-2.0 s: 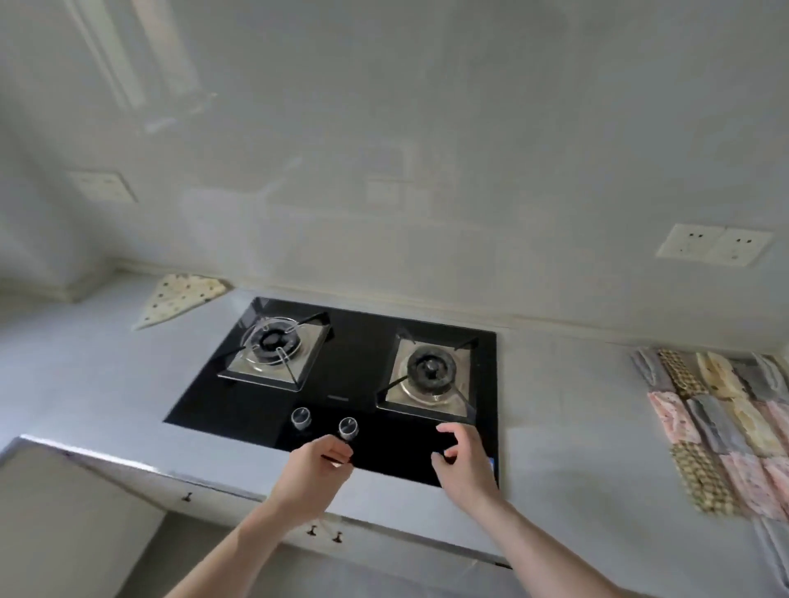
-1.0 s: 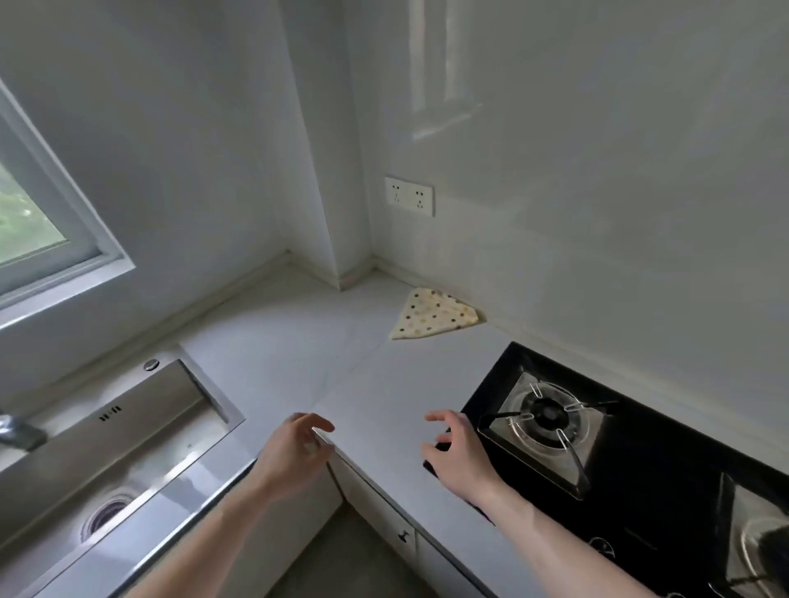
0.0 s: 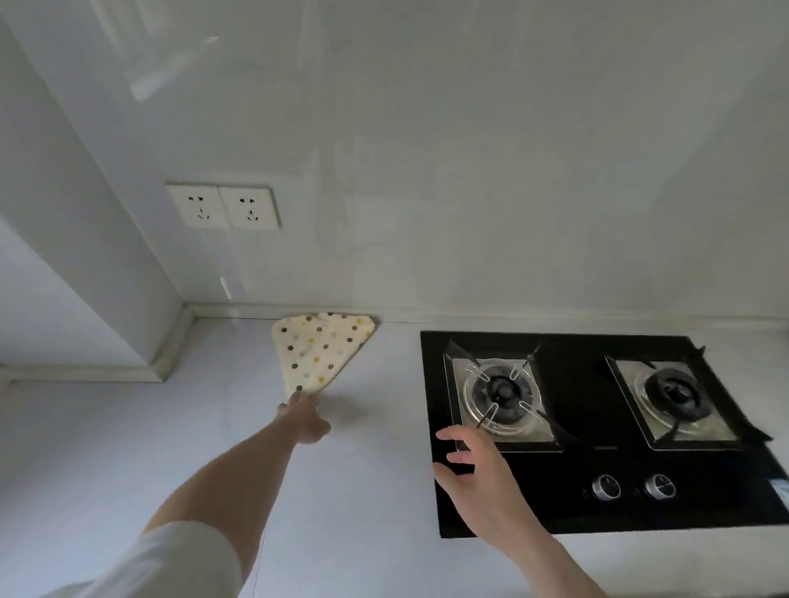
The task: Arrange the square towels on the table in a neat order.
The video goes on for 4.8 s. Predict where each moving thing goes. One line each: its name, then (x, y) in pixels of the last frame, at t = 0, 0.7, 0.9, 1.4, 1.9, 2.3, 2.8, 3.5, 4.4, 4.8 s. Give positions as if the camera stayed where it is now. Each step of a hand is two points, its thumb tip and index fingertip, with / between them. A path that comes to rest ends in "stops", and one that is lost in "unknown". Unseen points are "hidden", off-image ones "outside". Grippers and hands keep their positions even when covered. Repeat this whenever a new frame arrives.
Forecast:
cream towel with pastel dots: (317, 348) (304, 485) (286, 547) (336, 507) (279, 517) (300, 521) (318, 465) (344, 508) (352, 528) (352, 516)
left hand: (321, 423)/(314, 393) (304, 435)/(307, 439) (302, 464)/(303, 470) (262, 476)/(284, 473) (284, 485)/(310, 473) (284, 474)/(295, 489) (257, 433)/(265, 445) (248, 569)/(253, 572) (269, 512)/(276, 518) (280, 501)/(283, 472)
right hand: (434, 464)/(437, 434) (332, 514)/(340, 474) (280, 546)/(301, 500) (336, 515)/(344, 518) (308, 509)/(313, 513) (305, 521)/(305, 506) (385, 462)/(364, 460) (411, 563)/(401, 556) (412, 507)/(408, 499) (409, 491)/(415, 469)

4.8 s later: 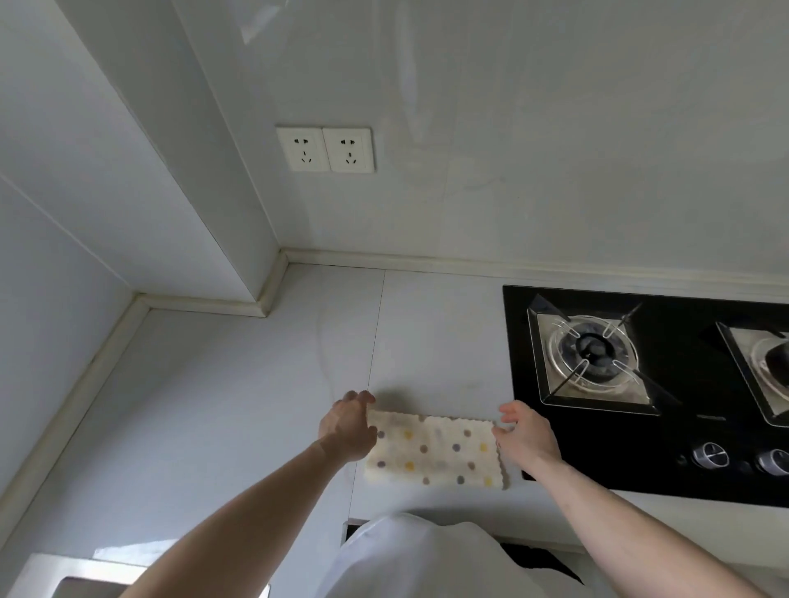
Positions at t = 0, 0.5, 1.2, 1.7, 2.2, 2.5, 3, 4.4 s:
cream towel with pastel dots: (434, 450) (435, 453) (411, 442) (392, 456) (407, 445) (404, 448) (408, 455) (454, 495)
left hand: (375, 424)/(376, 402) (400, 483)/(417, 462) (386, 477)/(400, 453) (357, 485)/(373, 464) (392, 433)/(386, 396) (394, 434)/(390, 412) (388, 440)/(399, 418) (425, 483)/(427, 474)
right hand: (495, 431)/(501, 412) (478, 443)/(488, 443) (431, 426)/(440, 417) (386, 439)/(393, 424) (418, 463)/(434, 447) (413, 469)/(425, 467) (425, 439)/(424, 420) (476, 493)/(492, 465)

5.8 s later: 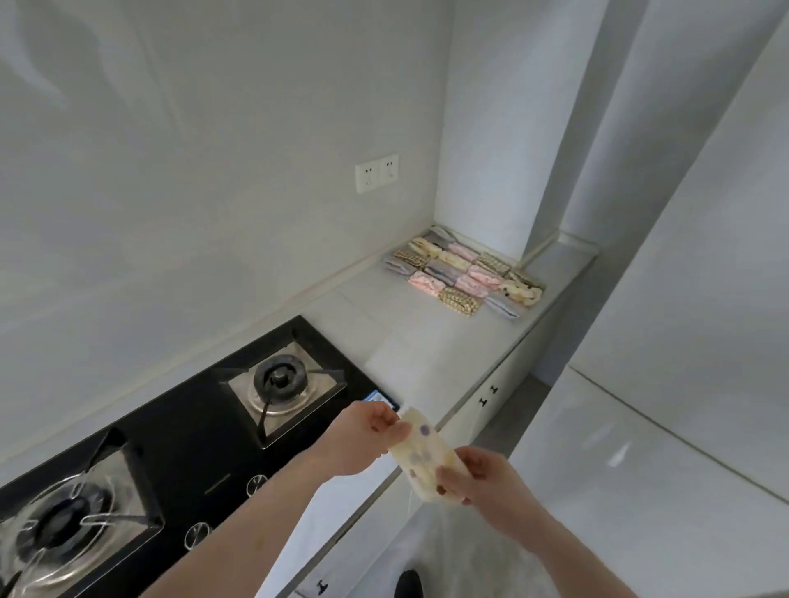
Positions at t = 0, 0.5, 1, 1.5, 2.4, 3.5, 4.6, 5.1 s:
cream towel with pastel dots: (425, 456) (495, 315) (509, 284) (500, 275) (482, 250) (419, 229) (435, 221) (435, 221)
brown checkered towel: (460, 300) (460, 300) (460, 300) (460, 300) (443, 297) (397, 248) (405, 241) (405, 241)
pink speckled towel: (427, 284) (427, 284) (427, 284) (427, 284) (427, 284) (427, 284) (432, 278) (435, 236)
gray towel with scalloped edge: (443, 271) (443, 271) (443, 271) (443, 271) (443, 271) (443, 271) (439, 269) (453, 237)
left hand: (409, 421)/(396, 435) (447, 324)/(439, 337) (451, 308)/(446, 316) (458, 290)/(452, 297) (440, 300)/(437, 300) (390, 251)/(385, 253) (434, 273)/(424, 285) (436, 236)/(432, 241)
right hand: (443, 472)/(441, 471) (495, 347)/(496, 354) (505, 315)/(507, 317) (507, 310)/(507, 313) (490, 282)/(488, 285) (420, 244)/(418, 241) (448, 272)/(450, 273) (460, 235)/(461, 235)

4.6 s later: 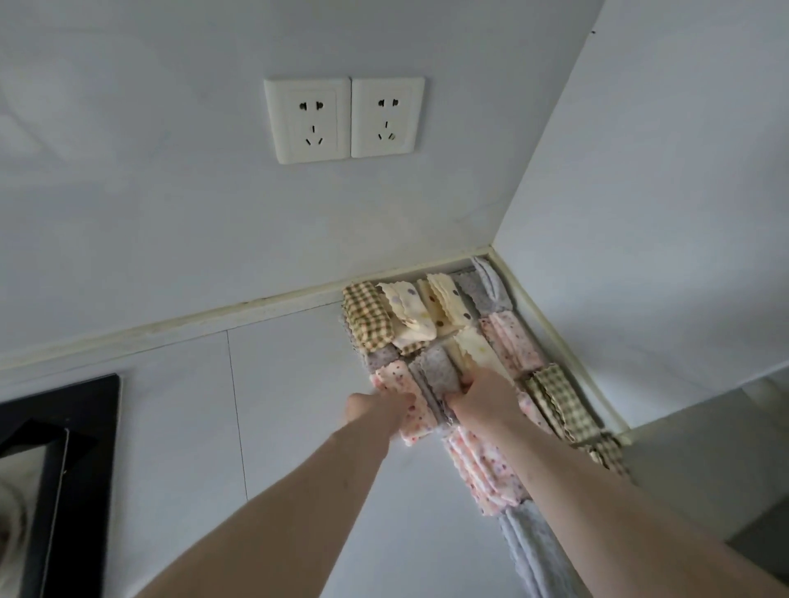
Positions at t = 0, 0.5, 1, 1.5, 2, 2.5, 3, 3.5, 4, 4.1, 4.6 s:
pink speckled towel: (406, 399) (440, 325) (457, 278) (464, 272) stops
gray towel with scalloped edge: (436, 379) (494, 332) (497, 263) (492, 271) (502, 268) stops
cream towel with yellow dots: (475, 351) (475, 351) (475, 351) (475, 351) (477, 353) (469, 330) (368, 303) (376, 294) stops
pink speckled towel: (512, 342) (512, 342) (512, 342) (512, 342) (506, 339) (501, 319) (408, 297) (418, 289) (429, 292) stops
pink speckled towel: (483, 469) (483, 469) (483, 469) (483, 469) (483, 469) (483, 469) (483, 469) (483, 469) (483, 469) (483, 469) (498, 462)
pink speckled towel: (533, 413) (533, 413) (533, 413) (533, 413) (533, 413) (533, 413) (533, 413) (533, 413) (533, 413) (533, 413) (518, 426)
left hand: (413, 394)/(384, 407) (442, 327)/(431, 330) (441, 286)/(439, 277) (450, 278)/(425, 255) (493, 360)/(441, 353) (475, 329)/(464, 326) (363, 295)/(361, 301) (359, 279)/(358, 303) (420, 406)/(404, 405) (454, 441)/(424, 435) (491, 451)/(461, 439)
right hand: (451, 394)/(455, 395) (512, 329)/(512, 333) (501, 266)/(502, 260) (500, 267)/(497, 269) (528, 347)/(518, 345) (506, 336)/(516, 325) (415, 300)/(426, 290) (434, 285)/(437, 279) (499, 370)/(490, 372) (526, 399)/(515, 401) (529, 444)/(538, 432)

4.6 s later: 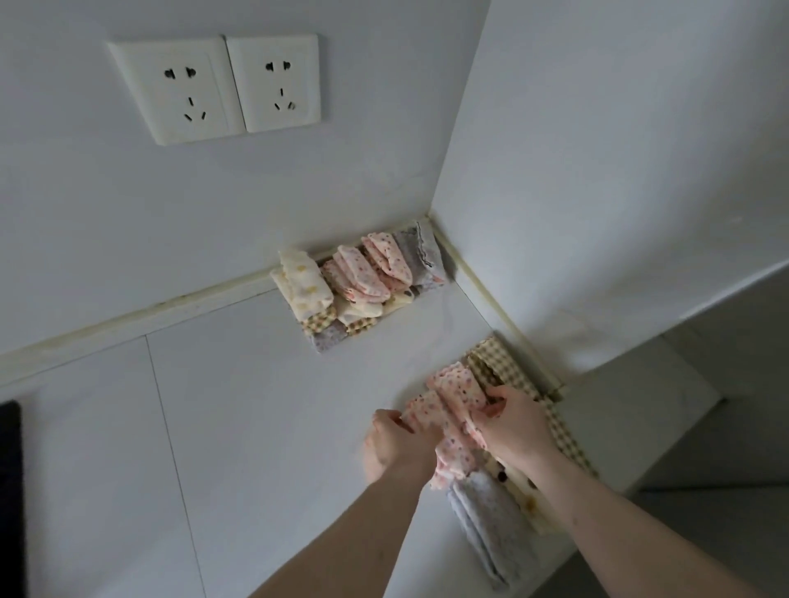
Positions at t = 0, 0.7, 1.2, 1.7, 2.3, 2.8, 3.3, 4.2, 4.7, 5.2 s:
pink speckled towel: (440, 436) (404, 262) (394, 240) (393, 232) stops
pink speckled towel: (461, 396) (457, 249) (425, 231) stops
brown checkered towel: (497, 365) (497, 365) (497, 365) (497, 365) (477, 381) (441, 375) (448, 383) (345, 254) (352, 257) (363, 249)
light gray towel: (492, 526) (492, 526) (492, 526) (492, 526) (492, 526) (492, 526) (430, 457) (314, 276) (316, 276) (308, 266)
left hand: (434, 426)/(405, 418) (388, 251)/(379, 242) (392, 248)/(364, 229) (436, 290)/(414, 244) (471, 482)/(456, 470) (428, 464)/(396, 447) (409, 434)/(403, 430) (301, 255)/(270, 251) (299, 248)/(289, 271) (384, 377)/(364, 358)
right hand: (471, 413)/(479, 400) (456, 257)/(466, 256) (433, 249)/(427, 248) (490, 302)/(481, 291) (483, 391)/(488, 380) (449, 383)/(446, 375) (459, 390)/(456, 378) (363, 269)/(360, 243) (380, 254)/(374, 246) (551, 409)/(548, 397)

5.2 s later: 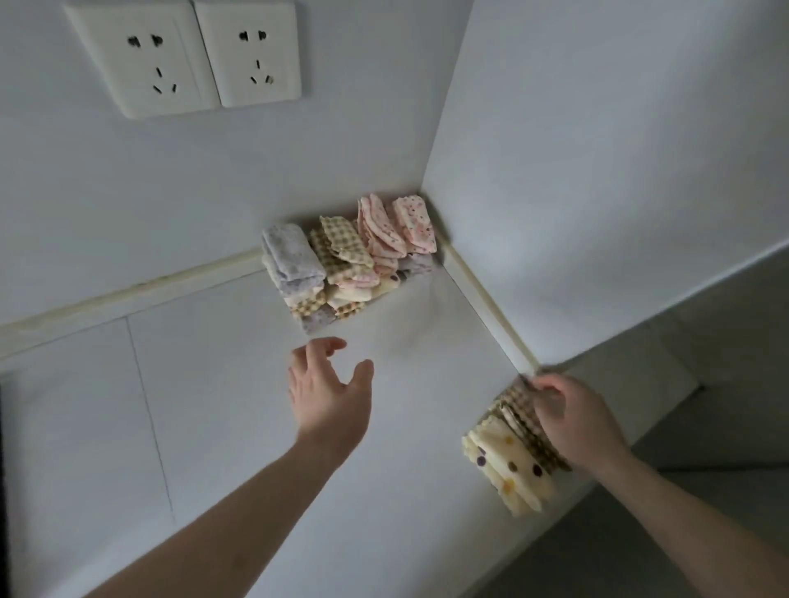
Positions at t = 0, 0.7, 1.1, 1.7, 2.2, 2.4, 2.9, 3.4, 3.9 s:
light gray towel: (292, 256) (292, 256) (292, 256) (292, 256) (292, 256) (292, 256) (300, 254) (322, 242) (323, 243)
cream towel with dark dots: (508, 464) (377, 440) (389, 258) (390, 221) (379, 213) stops
brown checkered towel: (528, 419) (409, 415) (440, 254) (414, 209) (413, 207) stops
left hand: (364, 362)/(345, 343) (377, 432)/(355, 421) (382, 243)/(370, 233) (373, 208)/(364, 199) (328, 191)/(313, 171) (267, 233)/(250, 218) (299, 247)/(300, 267) (325, 233)/(318, 256) (320, 231)/(315, 256)
right hand: (531, 395)/(529, 384) (416, 420)/(422, 413) (457, 267)/(454, 254) (425, 216)/(422, 210) (421, 212)/(422, 214) (423, 214)/(431, 202) (375, 249)/(367, 235) (404, 218)/(405, 203) (391, 240)/(389, 218)

